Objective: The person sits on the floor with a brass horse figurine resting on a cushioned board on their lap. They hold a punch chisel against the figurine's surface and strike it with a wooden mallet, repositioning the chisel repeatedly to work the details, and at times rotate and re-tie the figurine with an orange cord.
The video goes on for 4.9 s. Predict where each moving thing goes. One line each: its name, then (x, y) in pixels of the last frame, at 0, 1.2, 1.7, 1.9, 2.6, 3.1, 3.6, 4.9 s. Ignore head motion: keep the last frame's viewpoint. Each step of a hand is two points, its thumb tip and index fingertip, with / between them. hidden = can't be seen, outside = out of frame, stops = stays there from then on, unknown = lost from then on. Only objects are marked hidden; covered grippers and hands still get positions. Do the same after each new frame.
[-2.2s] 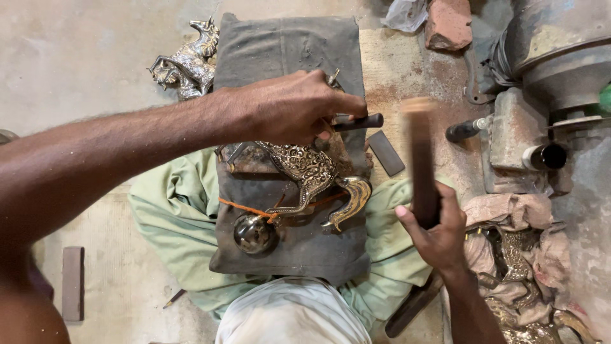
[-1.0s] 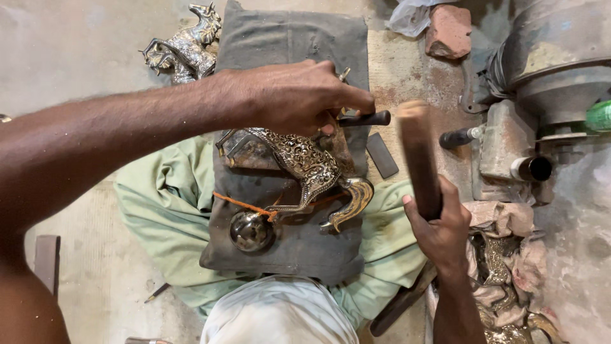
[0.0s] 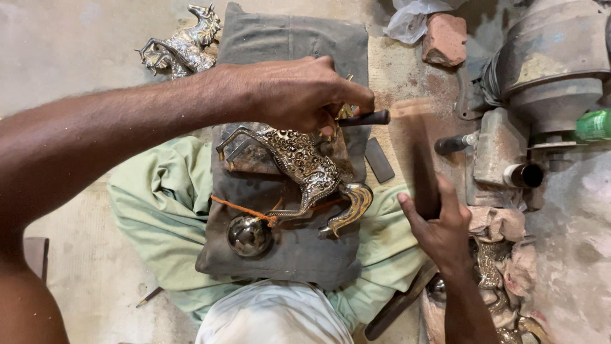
dark metal punch chisel: (363, 118) (363, 109) (364, 104) (364, 100) (368, 96) (373, 97) (372, 106) (381, 101)
wooden mallet stick: (420, 164) (470, 147) (450, 140) (490, 135) (451, 131) (464, 135) (488, 146) (498, 149)
left hand: (330, 127)/(360, 111) (337, 131)/(368, 102) (332, 125)/(358, 100) (333, 126)/(360, 97) (342, 123)/(366, 92) (346, 116)/(375, 90) (342, 125)/(371, 104) (352, 109)/(377, 93)
right hand: (401, 199)/(429, 178) (422, 182)/(457, 171) (421, 187)/(453, 163) (422, 184)/(462, 161) (427, 179)/(460, 156) (435, 182)/(474, 156) (429, 185)/(458, 167) (439, 189)/(471, 167)

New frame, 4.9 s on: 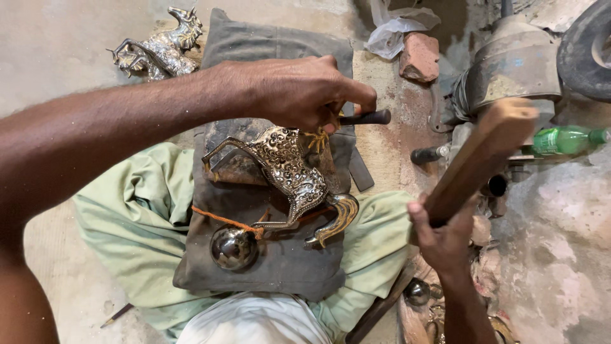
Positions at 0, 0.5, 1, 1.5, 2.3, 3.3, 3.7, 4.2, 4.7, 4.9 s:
engraved brass horse figurine: (288, 166) (288, 166) (288, 166) (288, 166) (287, 170) (273, 119) (288, 126) (288, 135) stops
dark metal punch chisel: (364, 118) (364, 121) (123, 116) (199, 206) (223, 249) (219, 267) (209, 246) (219, 235) (195, 203) (192, 201)
wooden mallet stick: (470, 167) (419, 167) (353, 308) (321, 304) stops
orange cord: (258, 231) (258, 231) (258, 231) (258, 231) (252, 255) (253, 254) (257, 243) (245, 248) (270, 199) (267, 200)
left hand: (336, 125)/(360, 111) (338, 125)/(360, 115) (162, 154)/(148, 120) (201, 226)/(203, 209) (228, 259)/(207, 255) (216, 276)/(211, 270) (203, 258)/(201, 250) (214, 247)/(214, 240) (183, 219)/(186, 213) (182, 215)/(184, 207)
right hand: (416, 203)/(445, 181) (406, 209)/(433, 183) (350, 280)/(360, 263) (347, 109)/(354, 79) (311, 106)/(320, 78) (367, 91)/(363, 78) (345, 171)/(342, 163) (265, 264)/(271, 247) (348, 161)/(350, 161) (357, 131)/(357, 130)

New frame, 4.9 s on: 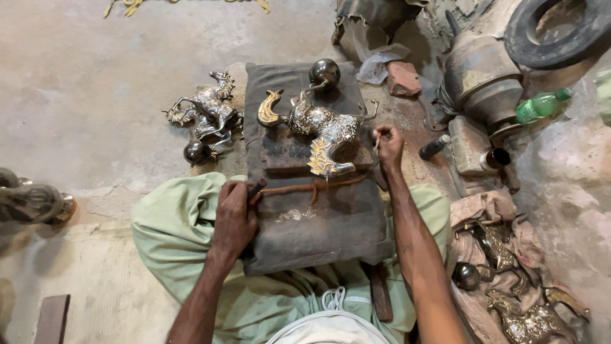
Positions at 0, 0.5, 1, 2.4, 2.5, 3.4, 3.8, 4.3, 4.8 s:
engraved brass horse figurine: (325, 123) (325, 123) (325, 123) (323, 150) (321, 176) (312, 154) stops
dark metal punch chisel: (256, 189) (232, 188) hidden (232, 125) (230, 149) (221, 143) (221, 142) (223, 121) (240, 102)
orange cord: (313, 186) (314, 187) (304, 116) (304, 117) (307, 138) (301, 125) (313, 137) (307, 138) (306, 131)
worn brown board: (303, 153) (303, 153) (303, 153) (298, 179) (295, 208) (296, 202) stops
left hand: (249, 203)/(251, 194) (243, 193)/(239, 193) (235, 114)/(233, 115) (256, 133)/(246, 140) (253, 159)/(244, 163) (244, 145)/(236, 154) (245, 149)/(234, 158) (249, 132)/(230, 139) (260, 119)/(253, 110)
right hand: (373, 123)/(373, 123) (403, 183)/(404, 190) (369, 119)/(371, 133) (365, 170)/(366, 167) (364, 195)/(362, 191) (359, 124)/(350, 130) (399, 160)/(396, 162) (363, 132)/(365, 128) (349, 137)/(345, 119)

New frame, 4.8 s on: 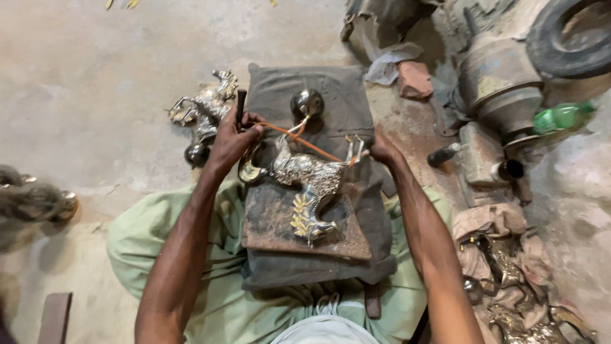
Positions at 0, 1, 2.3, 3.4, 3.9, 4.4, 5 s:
dark metal punch chisel: (241, 109) (211, 146) (277, 189) (282, 182) (284, 177) (286, 170) (291, 162)
wooden mallet stick: (373, 298) hidden (362, 170) (349, 140) (352, 138) (355, 124) (392, 117)
orange cord: (307, 143) (328, 146) stops
left hand: (261, 126)/(254, 117) (223, 157)/(220, 145) (291, 189)/(285, 177) (288, 185)/(290, 176) (290, 182)/(292, 172) (295, 176)/(292, 167) (296, 172)/(293, 158)
right hand: (354, 144)/(351, 125) (361, 277)/(360, 254) (370, 152)/(363, 133) (389, 123)/(388, 99) (394, 120)/(390, 95) (398, 113)/(390, 87) (395, 104)/(382, 93)

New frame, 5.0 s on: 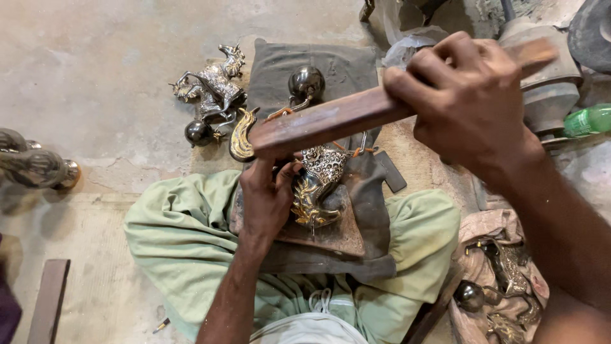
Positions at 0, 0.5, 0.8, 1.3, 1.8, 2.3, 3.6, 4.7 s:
dark metal punch chisel: (287, 148) (292, 141) (295, 140) (296, 130) (303, 130) (309, 127) (315, 128) (320, 131)
wooden mallet stick: (391, 102) (379, 90) (371, 68) (381, 74) (394, 94) (397, 90) (405, 77) (400, 86)
left hand: (291, 159)/(289, 143) (293, 159)/(295, 133) (294, 156)/(298, 135) (300, 153)/(301, 132) (304, 156)/(304, 122) (310, 156)/(308, 120) (317, 160)/(310, 122) (321, 164)/(319, 128)
right hand: (405, 90)/(391, 76) (418, 93)/(400, 65) (421, 94)/(407, 62) (430, 95)/(416, 69) (425, 99)/(403, 71) (427, 101)/(410, 74) (426, 119)/(419, 87) (428, 124)/(423, 97)

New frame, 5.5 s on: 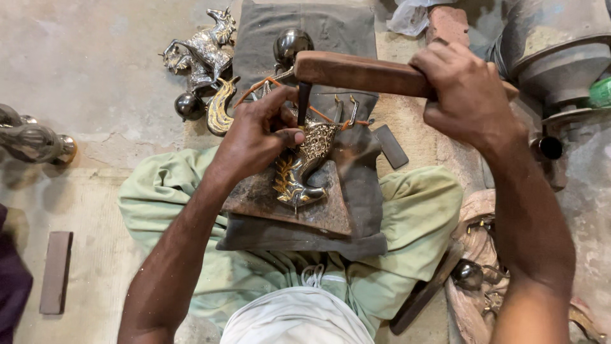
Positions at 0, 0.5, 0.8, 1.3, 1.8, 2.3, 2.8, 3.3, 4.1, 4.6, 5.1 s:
dark metal punch chisel: (304, 103) (305, 104) (307, 106) (313, 109) (322, 113) (333, 117) (338, 130) (351, 136) (353, 147) stops
wooden mallet stick: (396, 78) (393, 77) (402, 61) (404, 76) (397, 102) (409, 101) (416, 119) (414, 147) (454, 140) (420, 157) (424, 156)
left hand: (303, 139)/(304, 102) (305, 139)/(307, 105) (308, 141)/(308, 105) (311, 143)/(314, 106) (317, 145)/(323, 108) (322, 149)/(333, 112) (319, 153)/(340, 121) (329, 155)/(353, 127) (328, 163)/(357, 140) (323, 160)/(351, 143) (328, 166)/(351, 146)
right hand: (433, 96)/(418, 64) (434, 99)/(421, 72) (425, 110)/(426, 79) (429, 117)/(423, 85) (435, 127)/(423, 100) (429, 143)/(430, 120) (417, 162)/(429, 131) (428, 186)/(431, 154) (423, 182)/(446, 166) (417, 193)/(436, 168) (421, 195)/(440, 169)

